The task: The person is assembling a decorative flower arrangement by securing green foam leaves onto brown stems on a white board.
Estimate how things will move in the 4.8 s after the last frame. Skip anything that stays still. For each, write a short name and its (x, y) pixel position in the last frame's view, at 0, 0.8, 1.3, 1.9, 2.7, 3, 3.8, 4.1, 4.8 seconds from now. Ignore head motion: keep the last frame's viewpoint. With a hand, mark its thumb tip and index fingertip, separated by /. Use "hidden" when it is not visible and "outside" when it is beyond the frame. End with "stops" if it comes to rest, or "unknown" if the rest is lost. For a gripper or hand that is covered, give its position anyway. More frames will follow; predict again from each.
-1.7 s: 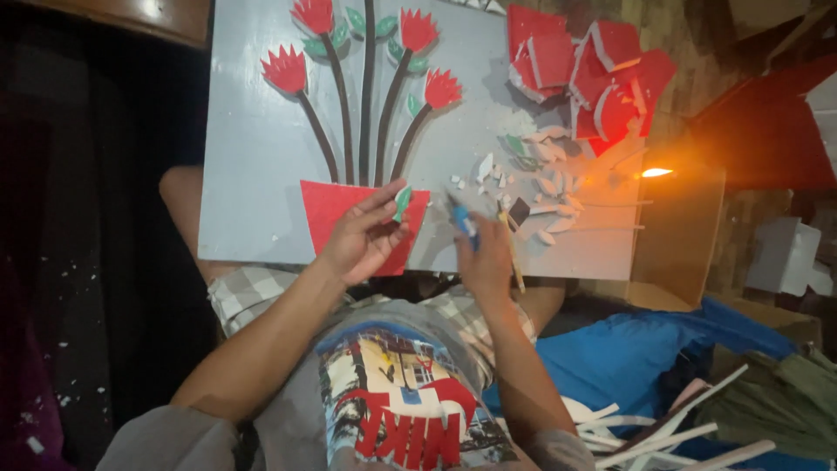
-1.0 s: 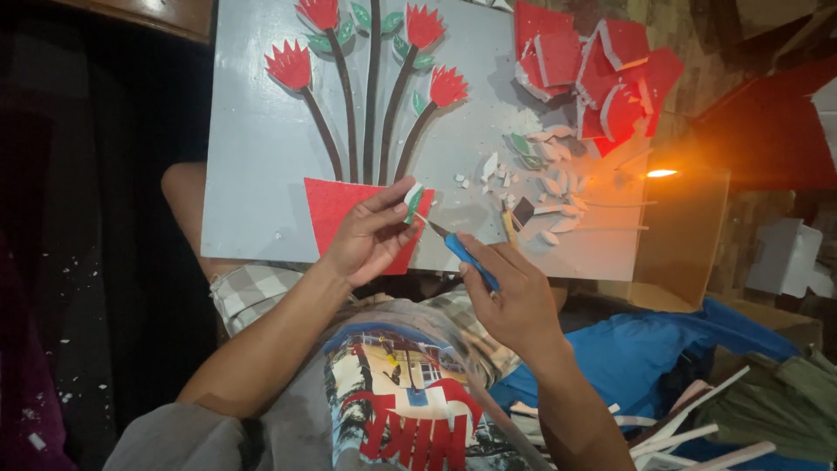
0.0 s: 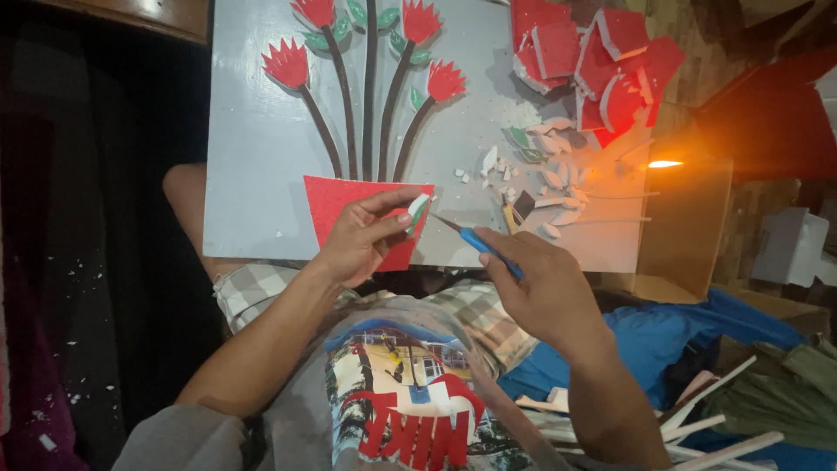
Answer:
green and white foam leaf: (417, 211) (418, 211) (413, 206) (408, 213) (420, 214) (436, 225) (431, 218) (433, 220) (433, 228)
blue thread snips: (479, 243) (472, 240) (486, 256) (481, 251) (485, 217) stops
wooden-handled craft knife: (510, 218) (510, 218) (510, 218) (510, 218) (510, 218) (510, 218) (513, 220) (521, 238) (465, 259)
left hand: (407, 222)/(413, 191) (408, 221)/(412, 190) (405, 215)/(407, 182) (410, 208)/(406, 193) (420, 223)/(419, 197) (430, 230)/(437, 206) (419, 220)/(427, 196) (421, 221)/(431, 191) (425, 232)/(432, 206)
right hand: (488, 250)/(480, 231) (478, 257)/(476, 235) (488, 272)/(484, 245) (478, 264)/(484, 242) (531, 294)/(520, 309) (519, 330)/(518, 343) (506, 226)/(515, 217) (507, 235)/(526, 229) (454, 248)/(451, 246)

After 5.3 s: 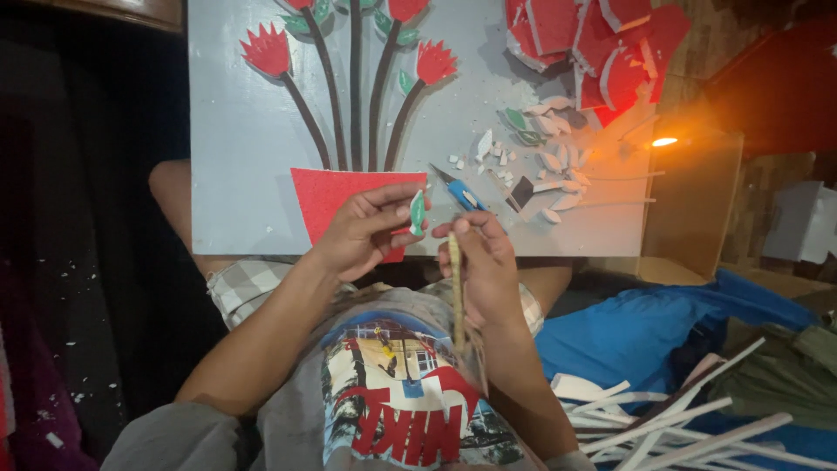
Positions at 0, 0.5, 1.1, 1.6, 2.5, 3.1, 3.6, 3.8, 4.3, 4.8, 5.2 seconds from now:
green and white foam leaf: (417, 212) (425, 221) (430, 226) (430, 228) stops
wooden-handled craft knife: (456, 280) (455, 289) (451, 284) (449, 285) (449, 290) (449, 291) (451, 294) stops
left hand: (405, 212)/(418, 188) (414, 223)/(428, 198) (419, 230)/(431, 208) stops
right hand: (463, 220)/(461, 222) (448, 256)/(453, 227) (444, 244)/(440, 226) (442, 244)/(441, 227) (441, 251)/(439, 231) (439, 250)/(437, 234) (439, 254)/(436, 234) (439, 255)/(436, 234) (436, 254)/(434, 236) (446, 252)/(439, 230) (443, 249)/(440, 231)

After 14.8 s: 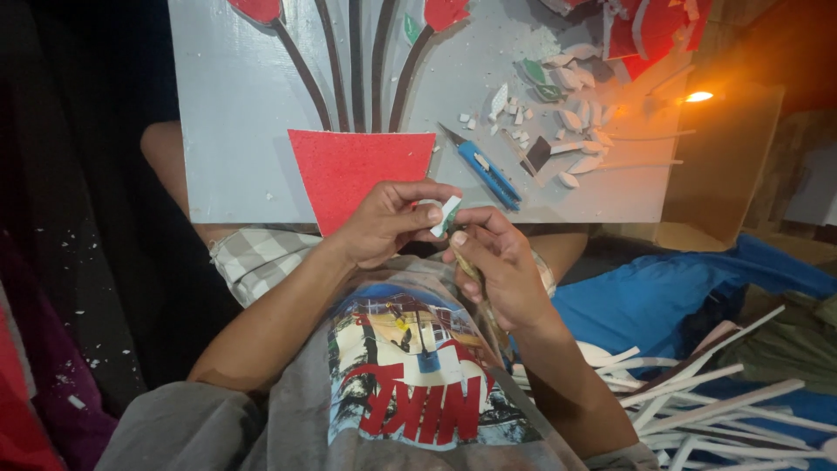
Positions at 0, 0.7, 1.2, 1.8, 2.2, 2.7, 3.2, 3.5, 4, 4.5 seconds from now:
green and white foam leaf: (446, 216) (445, 213) (444, 211) (440, 202) (417, 178) (418, 160) (420, 162) (423, 164) (423, 168) (425, 172)
wooden-handled craft knife: (472, 277) (471, 277) (477, 278) (473, 253) (492, 270) (458, 271) (440, 249) (438, 244) (432, 246) (448, 253)
left hand: (438, 215)/(448, 193) (433, 214)/(446, 193) (435, 210)/(448, 186) (427, 201)/(440, 173) (403, 177)/(415, 140) (402, 175)/(413, 124) (409, 170)/(416, 137) (411, 174)/(420, 144) (412, 176)/(420, 146) (415, 180)/(423, 150)
right hand: (461, 235)/(458, 218) (460, 232)/(455, 213) (464, 235)/(458, 211) (472, 215)/(463, 211) (489, 233)/(484, 212) (453, 246)/(452, 208) (428, 218)/(441, 166) (429, 213)/(435, 166) (421, 213)/(424, 161) (440, 219)/(436, 173)

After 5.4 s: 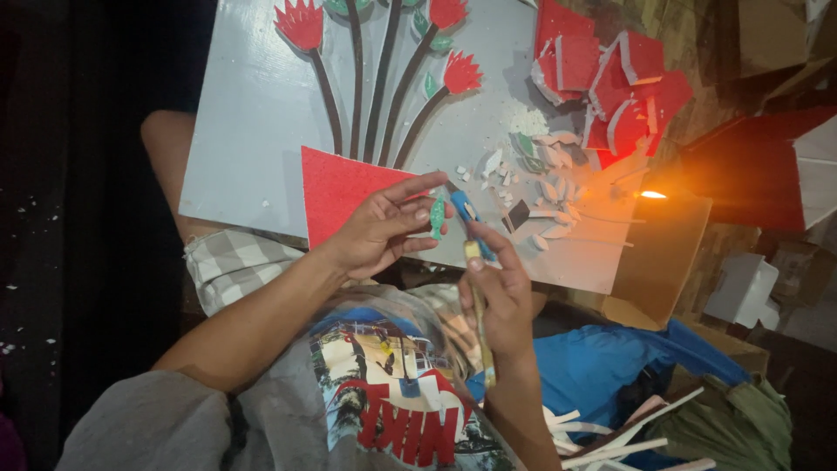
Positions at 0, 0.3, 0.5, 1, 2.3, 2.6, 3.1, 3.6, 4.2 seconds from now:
green and white foam leaf: (437, 216) (429, 209) (419, 206) (407, 186) (417, 201) (428, 209) (430, 217) stops
wooden-handled craft knife: (479, 301) (502, 242) (516, 230) (517, 226) (491, 236) (465, 247) (447, 241) (446, 243) (470, 244)
left hand: (425, 214)/(440, 176) (426, 215)/(433, 179) (422, 212)/(423, 181) (411, 203)/(403, 161) (416, 219)/(415, 174) (420, 228)/(426, 185) (419, 234)/(425, 193) (421, 237)/(427, 196) (425, 238)/(431, 193)
right hand: (475, 261)/(475, 224) (496, 246)/(507, 231) (514, 235)/(522, 222) (510, 229)/(516, 214) (491, 236)/(492, 211) (471, 250)/(465, 215) (450, 244)/(445, 212) (449, 245)/(441, 216) (483, 251)/(476, 209)

